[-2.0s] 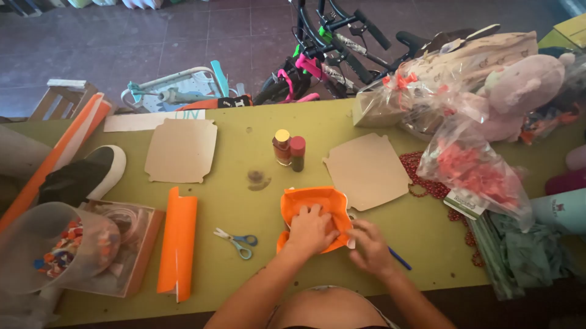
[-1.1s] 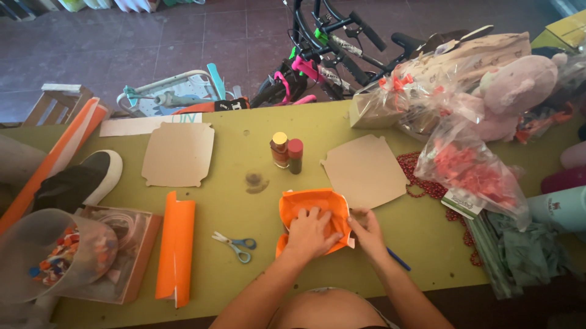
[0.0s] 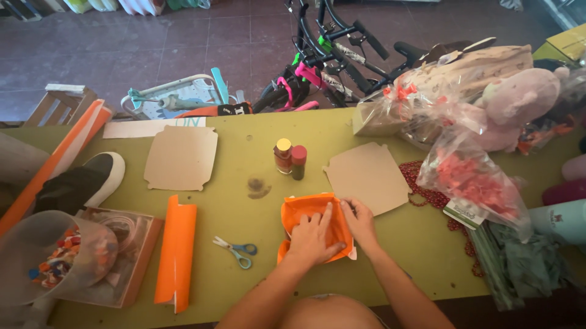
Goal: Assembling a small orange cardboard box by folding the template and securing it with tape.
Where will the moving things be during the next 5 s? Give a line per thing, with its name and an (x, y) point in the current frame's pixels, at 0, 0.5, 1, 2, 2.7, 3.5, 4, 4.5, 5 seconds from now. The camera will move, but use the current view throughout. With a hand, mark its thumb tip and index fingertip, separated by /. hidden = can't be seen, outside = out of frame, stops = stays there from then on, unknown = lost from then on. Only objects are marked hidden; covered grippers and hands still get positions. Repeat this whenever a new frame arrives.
left hand: (343, 249)/(329, 205) (346, 248)/(330, 197) (344, 248)/(330, 196) (344, 248)/(329, 198) (343, 244)/(329, 213) (344, 241)/(330, 214) (344, 239)/(331, 213) (348, 257)/(332, 216) (353, 257)/(330, 218)
right hand: (343, 201)/(339, 200) (342, 201)/(338, 203) (339, 204)/(341, 203) (349, 234)/(347, 234) (343, 248)/(343, 255) (344, 251)/(346, 254) (350, 244)/(350, 255) (346, 240)/(345, 245) (350, 239)/(349, 245)

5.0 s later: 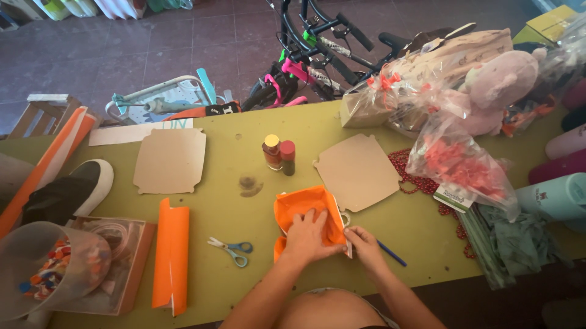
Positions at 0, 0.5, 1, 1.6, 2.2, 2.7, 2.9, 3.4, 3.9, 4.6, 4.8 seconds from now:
left hand: (349, 248)/(323, 211) (345, 253)/(323, 212) (338, 256)/(323, 215) (325, 250)/(320, 231) (312, 255)/(312, 247) (313, 256)/(313, 247) (320, 265)/(309, 253) (294, 251)/(293, 251) (296, 254)/(296, 251) (301, 252)/(303, 249) (300, 248)/(298, 246)
right hand: (345, 231)/(345, 237) (346, 243)/(337, 232) (335, 242)/(338, 240) (335, 244)/(338, 243) (339, 242)/(339, 244) (323, 248)/(326, 248) (328, 245)/(328, 244) (333, 237)/(332, 239) (311, 253)/(312, 251) (313, 257)/(310, 259) (309, 255)/(312, 259)

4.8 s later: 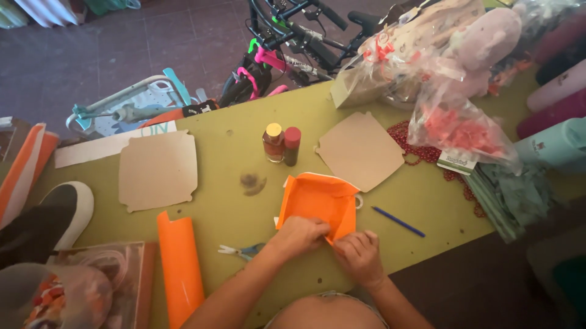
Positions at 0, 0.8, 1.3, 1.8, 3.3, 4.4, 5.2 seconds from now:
orange cardboard box: (318, 206) (308, 205) (307, 205) (303, 205) (302, 206) (304, 206) (310, 207)
left hand: (319, 238)/(317, 236) (329, 232)/(322, 226) (329, 233)/(326, 220) (334, 234)/(329, 205) (325, 245)/(327, 215) (311, 236)/(310, 243) (325, 258)/(316, 245)
right hand: (335, 243)/(339, 246) (345, 234)/(347, 221) (340, 235)/(349, 218) (337, 232)/(339, 220) (337, 228)/(339, 207) (323, 235)/(323, 234) (358, 212)/(359, 206)

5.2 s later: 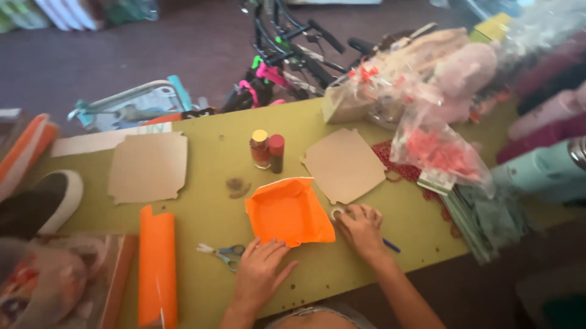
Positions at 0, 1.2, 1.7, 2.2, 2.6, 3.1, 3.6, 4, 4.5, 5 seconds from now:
small white tape roll: (337, 215) (358, 228) (395, 252) (397, 258) (392, 268) (402, 281) (390, 296) (353, 290) (326, 282) (314, 266)
left hand: (295, 263)/(288, 249) (341, 209)/(338, 213) (375, 237)/(366, 232) (377, 250)/(367, 233) (381, 250)/(381, 242) (381, 261)/(373, 257) (351, 281)/(339, 276) (324, 277)/(313, 274) (299, 262)/(284, 256) (292, 249)/(284, 238)
right hand: (336, 223)/(337, 217) (361, 236)/(361, 230) (400, 265)/(402, 260) (402, 268)/(402, 264) (400, 284)/(400, 278) (407, 287)/(415, 284) (393, 299)/(390, 296) (360, 294)/(348, 285) (330, 283)/(320, 277) (319, 279)/(306, 265)

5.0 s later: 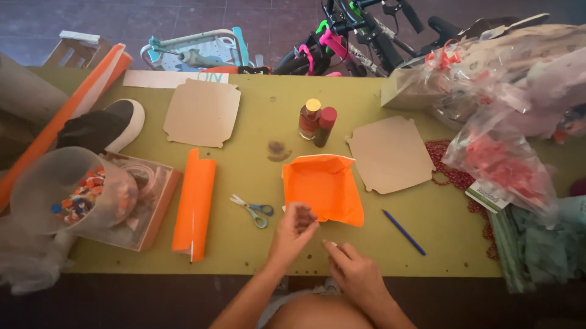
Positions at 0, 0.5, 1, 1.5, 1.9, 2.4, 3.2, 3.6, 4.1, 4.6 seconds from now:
small white tape roll: (333, 246) hidden hidden hidden hidden hidden (329, 220) (329, 225) (333, 233) (325, 229)
left hand: (315, 224)/(310, 212) (313, 210)/(317, 206) (316, 210)/(319, 209) (315, 213)/(320, 213) (316, 217)/(319, 214) (321, 214)/(317, 217) (319, 217)/(321, 212) (320, 212)/(314, 217) (323, 206)/(314, 212) (321, 207)/(313, 213)
right hand: (335, 259)/(325, 243) (326, 245)/(321, 224) (325, 244)/(322, 226) (325, 244)/(322, 224) (326, 241)/(322, 223) (328, 240)/(324, 221) (326, 234)/(322, 216) (327, 233)/(333, 223) (332, 230)/(340, 227) (328, 230)/(334, 229)

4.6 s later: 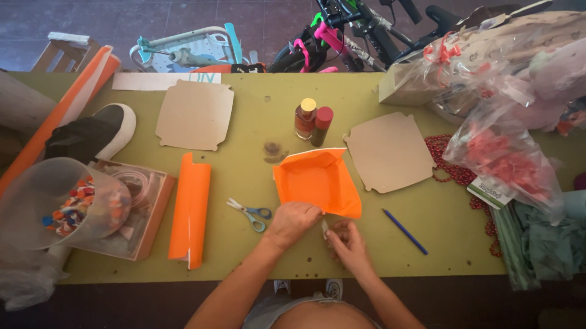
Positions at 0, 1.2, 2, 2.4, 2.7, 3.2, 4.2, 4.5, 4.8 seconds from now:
small white tape roll: (326, 231) (331, 231) (321, 231) (321, 234) (322, 235) (324, 238) (321, 248) (305, 244) (299, 224)
blue-handled scissors: (249, 213) (249, 213) (249, 223) (252, 226) (237, 235) (352, 260) (341, 238) (336, 243) (336, 248)
left hand: (321, 210)/(313, 216) (324, 241)/(324, 238) (289, 277)/(289, 272) (320, 257)/(317, 253) (328, 246)/(324, 242) (325, 247)/(322, 245) (321, 256)/(317, 255) (306, 244)/(305, 250) (301, 234)/(302, 231)
right hand: (328, 232)/(335, 230) (299, 231)/(264, 217) (254, 225)/(251, 221) (260, 224)/(258, 222) (248, 229)/(247, 231) (363, 272)/(347, 255) (352, 242)/(341, 237) (354, 254)/(351, 244) (354, 257)/(343, 237)

